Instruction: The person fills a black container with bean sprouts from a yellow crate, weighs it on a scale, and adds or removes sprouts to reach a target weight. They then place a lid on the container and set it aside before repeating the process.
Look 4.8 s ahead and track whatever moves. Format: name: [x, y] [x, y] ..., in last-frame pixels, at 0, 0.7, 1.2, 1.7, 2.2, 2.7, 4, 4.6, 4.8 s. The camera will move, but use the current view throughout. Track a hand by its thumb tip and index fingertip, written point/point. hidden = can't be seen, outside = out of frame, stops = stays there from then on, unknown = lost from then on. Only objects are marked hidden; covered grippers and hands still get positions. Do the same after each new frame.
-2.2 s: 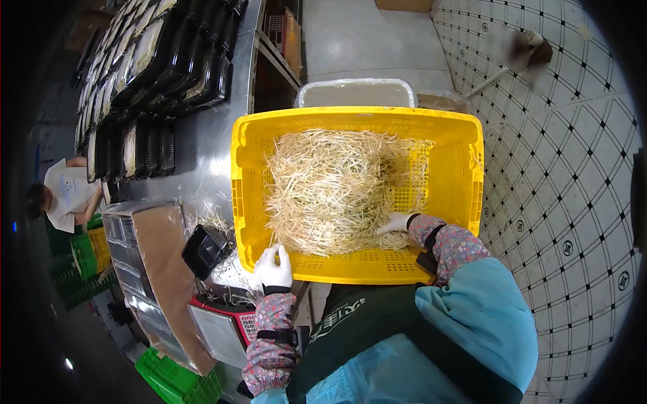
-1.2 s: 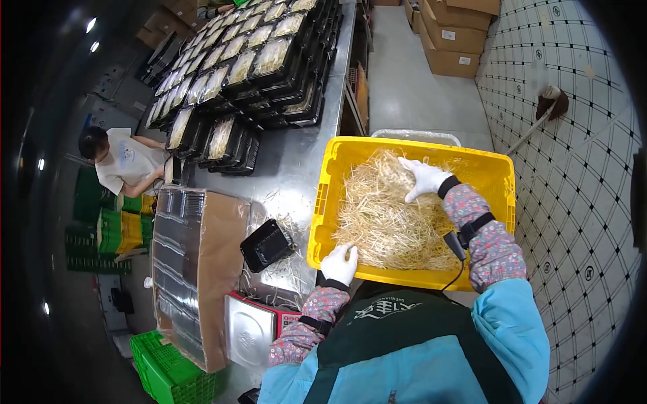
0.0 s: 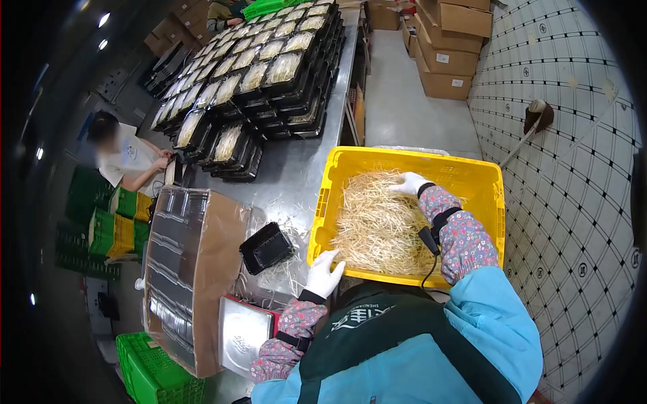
bunch of bean sprouts: hidden hidden [381, 242] [386, 221] [390, 231] [383, 236] [382, 214] [379, 206] [382, 225]
left hand: [343, 264]/[338, 252] [374, 255]/[358, 262] [368, 234]/[364, 246] [370, 214]/[377, 213] [364, 223]/[360, 212] [351, 228]/[341, 223] [380, 215]/[377, 206] [374, 202]/[369, 192] [358, 219]/[353, 216]
right hand: [389, 190]/[397, 180] [389, 192]/[400, 174] [387, 236]/[400, 212] [398, 222]/[395, 207] [427, 220]/[426, 212] [422, 216]/[426, 210] [385, 223]/[396, 203] [386, 207]/[388, 193] [410, 216]/[413, 205]

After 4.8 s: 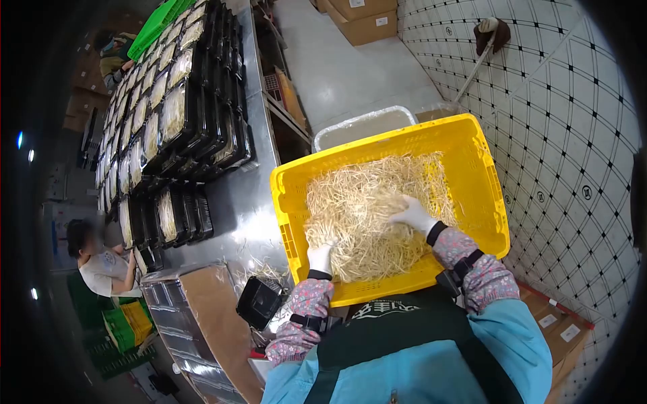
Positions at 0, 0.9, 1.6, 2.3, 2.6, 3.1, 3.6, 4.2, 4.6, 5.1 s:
bunch of bean sprouts: [362, 234] [361, 225] [355, 247] [357, 242] [361, 235] [360, 238] [370, 228] [364, 225] [361, 242] [349, 271]
left hand: [334, 238]/[327, 232] [340, 241]/[325, 222] [355, 267]/[342, 230] [347, 257]/[340, 247] [340, 270]/[335, 256] [359, 259]/[345, 213] [363, 245]/[354, 230] [361, 263]/[356, 240] [337, 251]/[328, 246] [333, 265]/[326, 252]
right hand: [389, 216]/[388, 198] [377, 195]/[382, 164] [379, 261]/[353, 229] [376, 241]/[353, 220] [392, 213]/[378, 191] [383, 252]/[354, 214] [386, 230]/[375, 207] [374, 210]/[369, 193] [357, 229]/[353, 190] [375, 270]/[346, 246]

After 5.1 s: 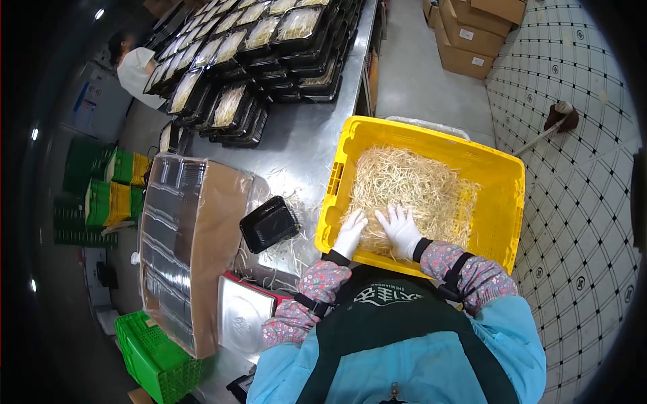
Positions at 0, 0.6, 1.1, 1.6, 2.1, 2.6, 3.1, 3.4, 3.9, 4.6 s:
black plastic container: [269, 224] [269, 224] [269, 228] [274, 238] [262, 304] [233, 334] [228, 335] stops
bunch of bean sprouts: [376, 230] [394, 220] [399, 212] [391, 203] [262, 308] [232, 322] [229, 334] stops
left hand: [364, 219]/[360, 208] [242, 256]/[224, 260] [250, 242]/[247, 245] [274, 238]/[245, 230] [257, 307]/[242, 293] [236, 344]/[214, 340] [234, 337]/[217, 331] [233, 336]/[217, 331] [214, 364]/[201, 360] [221, 360]/[213, 354]
right hand: [393, 245]/[383, 209] [393, 238]/[393, 193] [399, 229]/[401, 194] [401, 219]/[396, 184] [272, 310]/[248, 295] [242, 342]/[229, 335] [246, 323]/[227, 312] [230, 312]/[232, 308] [229, 259]/[234, 255] [216, 274]/[216, 272]

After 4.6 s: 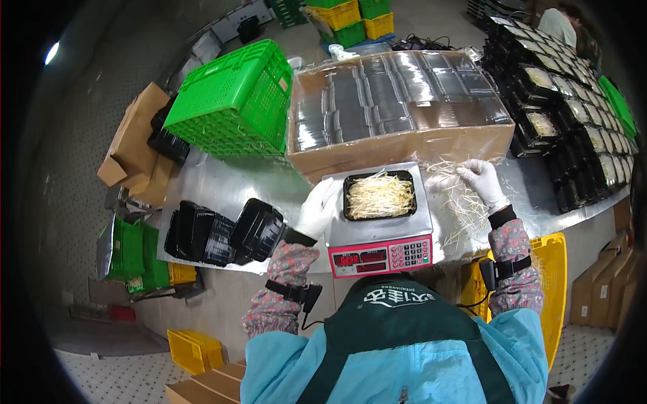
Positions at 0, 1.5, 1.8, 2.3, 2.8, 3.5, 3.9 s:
clear plastic lid: hidden hidden hidden [417, 115] [436, 137] [380, 197] [381, 199]
left hand: [334, 196]/[331, 183] [388, 200]/[382, 180] [380, 194]/[370, 173] [308, 222]/[305, 211] [319, 201]/[313, 179] [349, 191]/[350, 185] [349, 190]/[347, 188]
right hand: [459, 171]/[459, 171] [373, 200]/[381, 173] [405, 127]/[405, 122] [400, 125]/[401, 123] [430, 125]/[425, 117] [403, 174]/[403, 177] [403, 175]/[407, 176]

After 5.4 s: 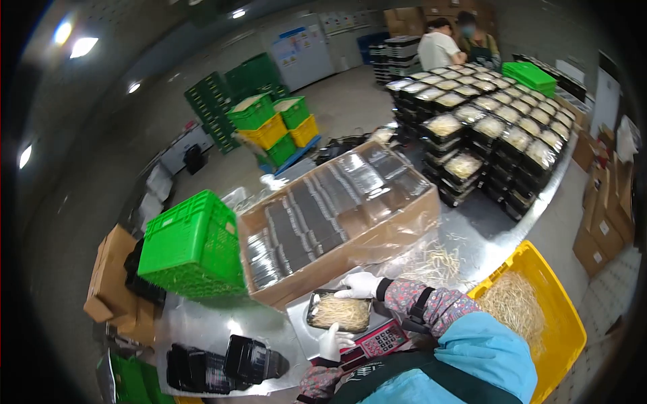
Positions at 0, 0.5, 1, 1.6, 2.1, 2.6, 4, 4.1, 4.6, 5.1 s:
black plastic container: [339, 311] [453, 179] [465, 153] stops
clear plastic lid: [339, 310] [453, 178] [465, 151] stops
black plastic container: [246, 359] [246, 359] [247, 358] [241, 357] [356, 260] [430, 274] [434, 270] stops
bunch of bean sprouts: [339, 311] [453, 179] [465, 152] stops
bunch of bean sprouts: hidden hidden hidden hidden hidden hidden [498, 367] [499, 365] [526, 364] [536, 310]
left hand: [334, 324]/[344, 330] [317, 313]/[330, 316] [282, 337]/[279, 335] [248, 361]/[245, 366] [360, 289]/[359, 280] [455, 300]/[461, 284] [490, 318]/[494, 314] [490, 317]/[493, 313] [489, 317]/[495, 313] [513, 298]/[520, 281]
right hand: [338, 297]/[340, 289] [466, 184]/[466, 186] [477, 170]/[473, 173] [374, 263]/[370, 255] [403, 319]/[412, 297] [549, 359]/[561, 354] [496, 376]/[497, 370] [496, 374]/[495, 370] [531, 374]/[533, 371] [549, 312]/[558, 297]

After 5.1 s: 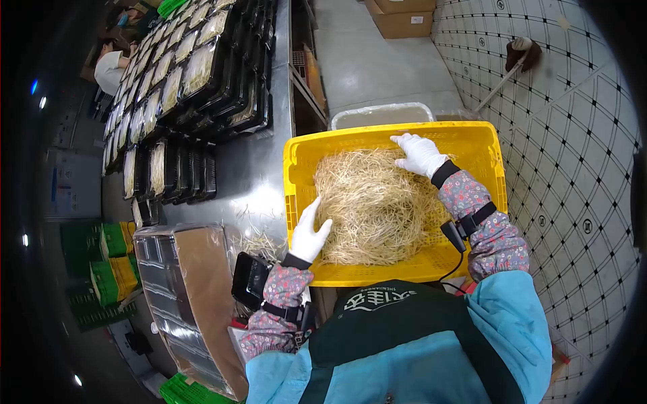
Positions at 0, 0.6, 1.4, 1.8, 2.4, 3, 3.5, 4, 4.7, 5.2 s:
bunch of bean sprouts: [379, 182] [353, 181] [340, 172] [357, 243] [358, 237] [351, 216] [361, 208] [379, 205] [392, 202] [371, 194]
left hand: [329, 223]/[318, 199] [334, 198]/[329, 171] [330, 167]/[321, 154] [354, 261]/[345, 226] [349, 258]/[345, 212] [344, 231]/[331, 192] [333, 245]/[329, 228] [359, 237]/[362, 198] [373, 219]/[370, 196] [358, 232]/[356, 193]
right hand: [398, 166]/[393, 139] [380, 182]/[378, 162] [345, 166]/[344, 157] [383, 259]/[365, 231] [385, 252]/[359, 217] [376, 228]/[353, 192] [397, 183]/[397, 175] [399, 204]/[402, 155] [419, 192]/[413, 186] [390, 194]/[381, 164]

